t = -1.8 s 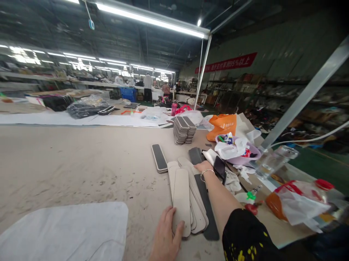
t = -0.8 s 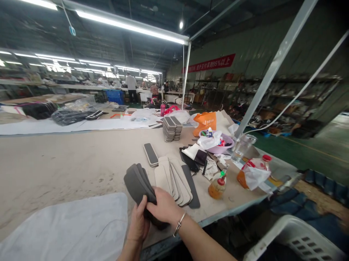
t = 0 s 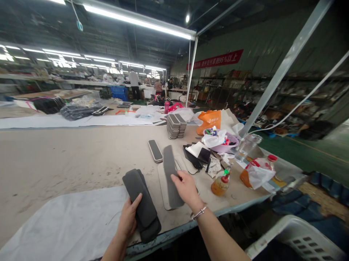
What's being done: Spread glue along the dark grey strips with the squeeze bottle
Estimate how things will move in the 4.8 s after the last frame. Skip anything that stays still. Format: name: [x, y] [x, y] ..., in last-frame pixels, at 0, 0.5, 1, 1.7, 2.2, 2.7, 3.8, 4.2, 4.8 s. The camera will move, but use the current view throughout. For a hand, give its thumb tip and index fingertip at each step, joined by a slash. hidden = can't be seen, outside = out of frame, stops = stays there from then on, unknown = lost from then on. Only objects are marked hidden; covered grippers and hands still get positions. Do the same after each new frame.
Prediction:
stack of dark grey strips: [142, 205] [134, 202] [138, 202] [134, 200] [135, 200] [135, 200] [162, 187] [178, 182] [171, 182]
single dark grey strip: [172, 177] [151, 192] [140, 202] [136, 201] [137, 202] [137, 201] [160, 188] [175, 184] [169, 182]
stack of beige strips: [176, 177] [176, 177] [176, 177] [176, 177] [176, 177] [176, 177] hidden hidden [190, 175]
single beige strip: hidden hidden [182, 172] [186, 165] [185, 164] [188, 174] hidden hidden [198, 174]
left hand: [142, 195]/[140, 190] [141, 196]/[140, 191] [142, 193]/[140, 190] [136, 195]/[132, 191] [137, 195]/[133, 191] [138, 195]/[134, 191] [161, 181]/[163, 180] [176, 179]/[178, 178] [171, 181]/[174, 179]
right hand: [175, 176]/[176, 182] [150, 190]/[150, 194] [174, 173]/[176, 167] [197, 173]/[197, 171] [169, 171]/[180, 160] [179, 167]/[190, 161] unknown

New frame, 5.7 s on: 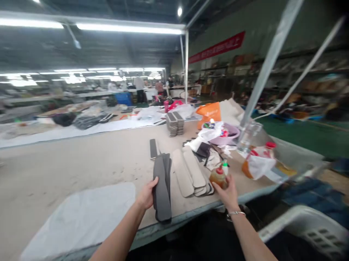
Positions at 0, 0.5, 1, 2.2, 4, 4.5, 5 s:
stack of dark grey strips: [164, 188] [130, 209] [135, 192] [136, 184] [128, 190] stops
single dark grey strip: [161, 188] [128, 207] [132, 192] [135, 184] [148, 195] [135, 212] [142, 207]
squeeze bottle of glue with red nozzle: [219, 179] [222, 178] [187, 193] [186, 191] hidden hidden hidden
left hand: [160, 178]/[163, 179] [135, 200]/[138, 197] [129, 194]/[131, 180] [126, 191]/[128, 189] [135, 220]/[132, 213] [122, 240]/[124, 224] [123, 227]/[123, 216]
right hand: [214, 183]/[229, 175] [214, 180]/[221, 175] [185, 198]/[186, 187] [187, 196]/[186, 186] unknown

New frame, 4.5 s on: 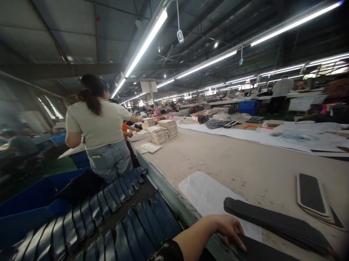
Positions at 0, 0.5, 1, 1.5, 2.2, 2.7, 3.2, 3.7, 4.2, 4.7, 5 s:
single dark grey strip: [267, 252] outside [287, 258] outside outside outside outside outside stops
left hand: [244, 260]/[242, 242] [248, 249]/[247, 234] [246, 250]/[250, 251] [246, 251]/[252, 253] [248, 251]/[254, 255] [249, 251]/[253, 254] stops

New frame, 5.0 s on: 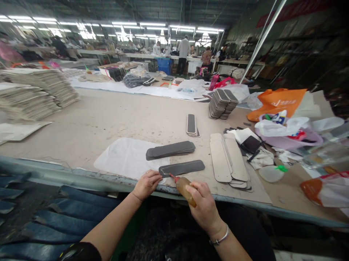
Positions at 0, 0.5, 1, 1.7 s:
squeeze bottle of glue with red nozzle: [185, 189] [215, 182] [189, 185] [214, 180]
right hand: [193, 194]/[186, 188] [219, 189]/[214, 180] [196, 191]/[190, 184] [221, 187]/[216, 177]

